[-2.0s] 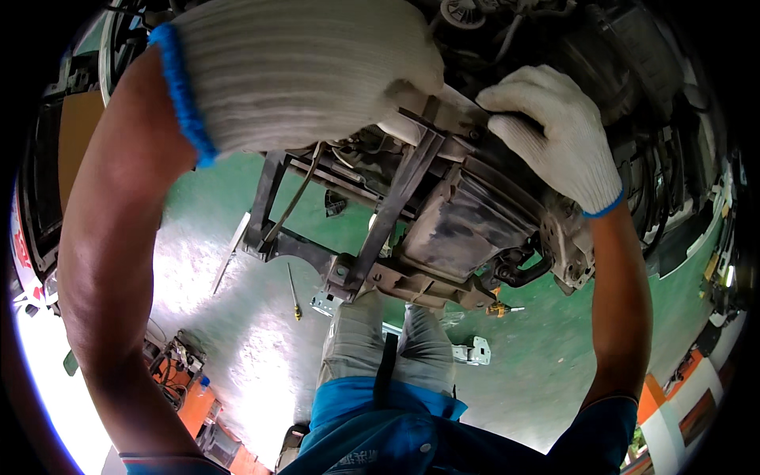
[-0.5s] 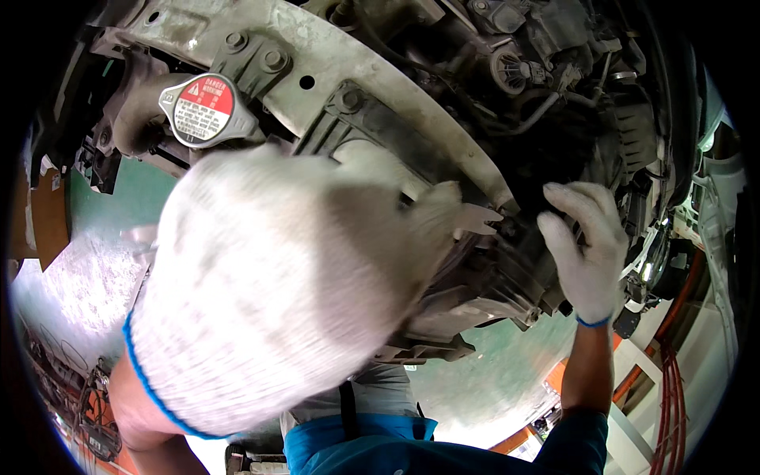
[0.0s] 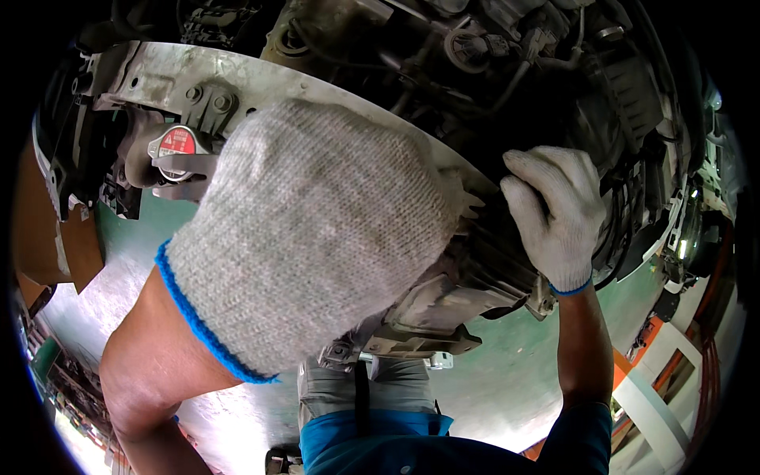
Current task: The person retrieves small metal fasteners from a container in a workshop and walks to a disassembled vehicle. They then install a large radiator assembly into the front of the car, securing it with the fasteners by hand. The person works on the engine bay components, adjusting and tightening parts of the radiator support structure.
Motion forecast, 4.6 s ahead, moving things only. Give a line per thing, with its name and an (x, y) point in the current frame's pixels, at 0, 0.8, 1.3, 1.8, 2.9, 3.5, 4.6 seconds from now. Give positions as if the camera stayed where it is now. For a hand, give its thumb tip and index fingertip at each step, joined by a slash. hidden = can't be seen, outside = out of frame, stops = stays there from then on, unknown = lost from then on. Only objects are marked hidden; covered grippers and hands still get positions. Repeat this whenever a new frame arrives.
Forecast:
flat metal forked pry tool: (192, 178) (243, 135) (204, 138) (211, 146) (198, 204) (187, 197) (213, 247)
left hand: (414, 204)/(435, 176) (416, 203)/(445, 171) (410, 201)/(448, 170) (413, 211)/(402, 193) (394, 212)/(434, 174) (424, 207)/(437, 178) (398, 215)/(406, 196)
right hand: (514, 176)/(517, 161) (508, 171)/(515, 157) (499, 170)/(507, 157) (479, 188)/(482, 169) (493, 150)/(484, 121) (474, 152)/(470, 135) (482, 195)/(475, 167)

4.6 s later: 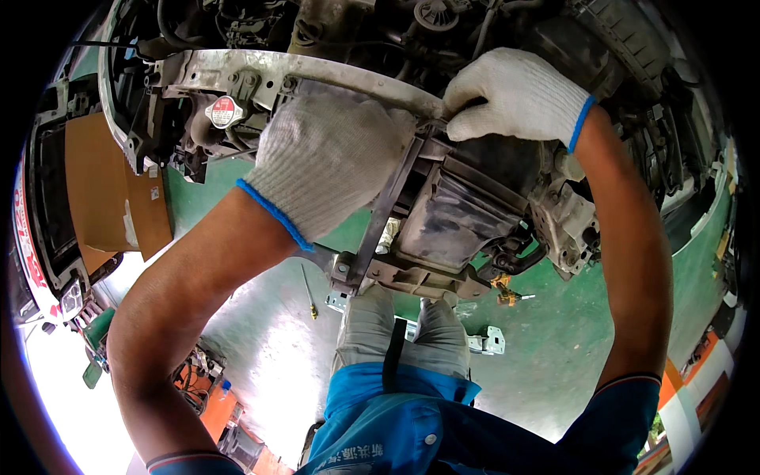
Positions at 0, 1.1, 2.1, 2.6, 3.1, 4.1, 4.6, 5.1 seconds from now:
flat metal forked pry tool: (243, 153) (265, 154) (477, 342) (473, 361) (454, 388) (472, 386) (467, 380) (434, 311)
left hand: (375, 137)/(381, 123) (384, 146)/(380, 136) (421, 263)/(425, 236) (411, 263)/(416, 248) (391, 290)/(394, 271) (387, 256)/(397, 250) (391, 261)/(403, 253) (420, 229)/(390, 175)
right hand: (464, 128)/(463, 108) (461, 124)/(473, 104) (514, 304)/(492, 308) (485, 334)/(478, 327) (467, 354)/(460, 360) (483, 349)/(480, 353) (469, 349)/(469, 350) (420, 296)/(436, 269)

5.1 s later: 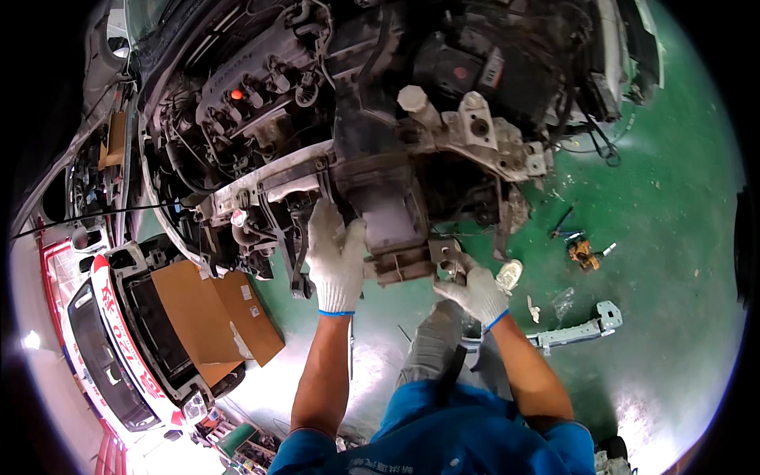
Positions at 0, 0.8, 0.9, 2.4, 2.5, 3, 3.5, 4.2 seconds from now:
flat metal forked pry tool: (465, 297) hidden hidden (451, 292) (452, 291) (466, 229) (427, 180) (428, 187)
left hand: (360, 222)/(327, 200) (384, 206)/(349, 200) (382, 205)/(350, 201) (381, 269)/(373, 259) (363, 249)/(345, 232) (353, 218)/(342, 205) (356, 193)/(349, 184) (368, 186)/(357, 180)
right hand: (440, 287)/(451, 259) (433, 309)/(441, 286) (429, 308)/(439, 284) (426, 298)/(428, 258) (428, 297)/(429, 258) (451, 223)/(449, 203) (412, 187)/(407, 189) (405, 198)/(413, 183)

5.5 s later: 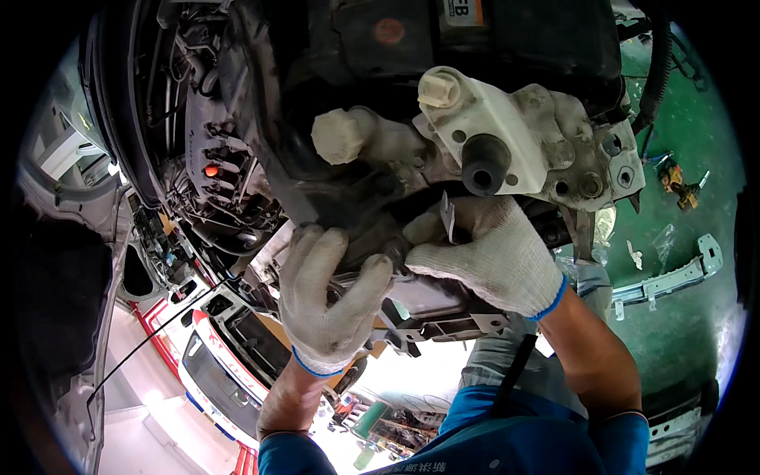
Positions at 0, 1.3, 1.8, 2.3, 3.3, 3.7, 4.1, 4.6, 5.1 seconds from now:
flat metal forked pry tool: (448, 217) (468, 262) (515, 318) (497, 330) hidden hidden (546, 352) (550, 347) (583, 309)
left hand: (383, 280)/(383, 264) (384, 283)/(383, 257) (385, 280)/(401, 223) (383, 286)/(406, 227) (417, 366)/(410, 351) (477, 355)/(494, 310) (491, 347)/(490, 308) (490, 351)/(487, 309) (450, 350)/(467, 304)
right hand: (415, 256)/(420, 250) (445, 259)/(435, 242) (495, 343)/(507, 280) (472, 361)/(479, 298) (482, 352)/(492, 319) (535, 324)/(539, 294) (544, 325)/(550, 296) (542, 335)/(555, 289) (588, 329)/(600, 298)

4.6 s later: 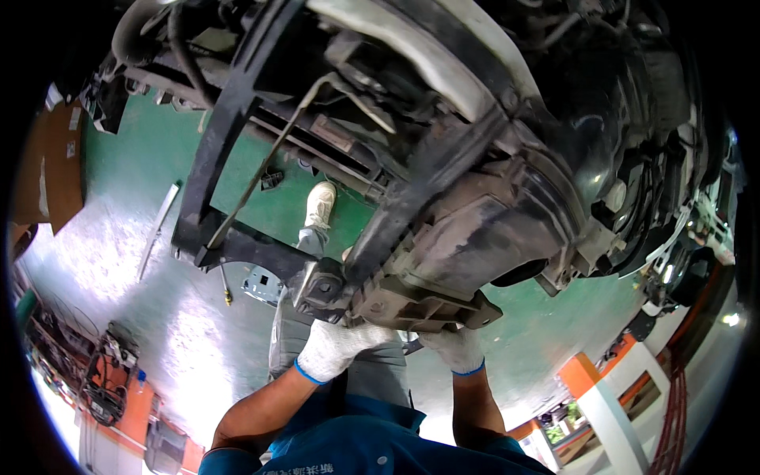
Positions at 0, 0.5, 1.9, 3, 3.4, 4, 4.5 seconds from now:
flat metal forked pry tool: (413, 346) (392, 321) (391, 373) hidden hidden hidden (330, 382)
left hand: (386, 336)/(372, 286) (355, 324)/(363, 272) (340, 260)/(342, 234) (272, 281)/(274, 276) (263, 256)/(264, 250) (254, 218)/(255, 211) (273, 250)/(267, 250)
right hand: (421, 334)/(428, 300) (397, 339)/(404, 319) (400, 340)/(403, 339) (437, 348)/(437, 347) (423, 351)/(425, 353) (378, 367)/(378, 364) (349, 376)/(355, 370)

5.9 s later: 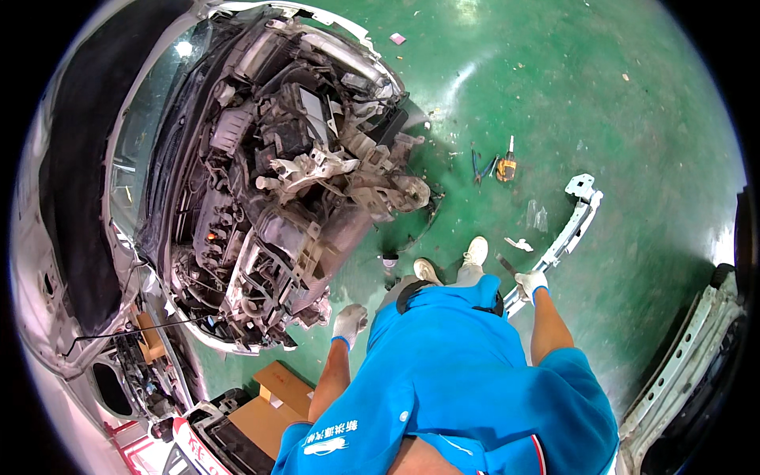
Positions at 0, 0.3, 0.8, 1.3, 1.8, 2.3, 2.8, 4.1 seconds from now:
flat metal forked pry tool: (511, 270) (515, 270) (509, 263) (506, 259) (505, 258) (506, 259) (500, 243) (501, 222)
right hand: (518, 278)/(520, 282) (515, 281)/(518, 282) (513, 272)/(515, 275) (511, 268)/(515, 273) (508, 268)/(511, 270) (510, 266)/(513, 271) (514, 272)/(516, 276) (497, 254)/(497, 255)

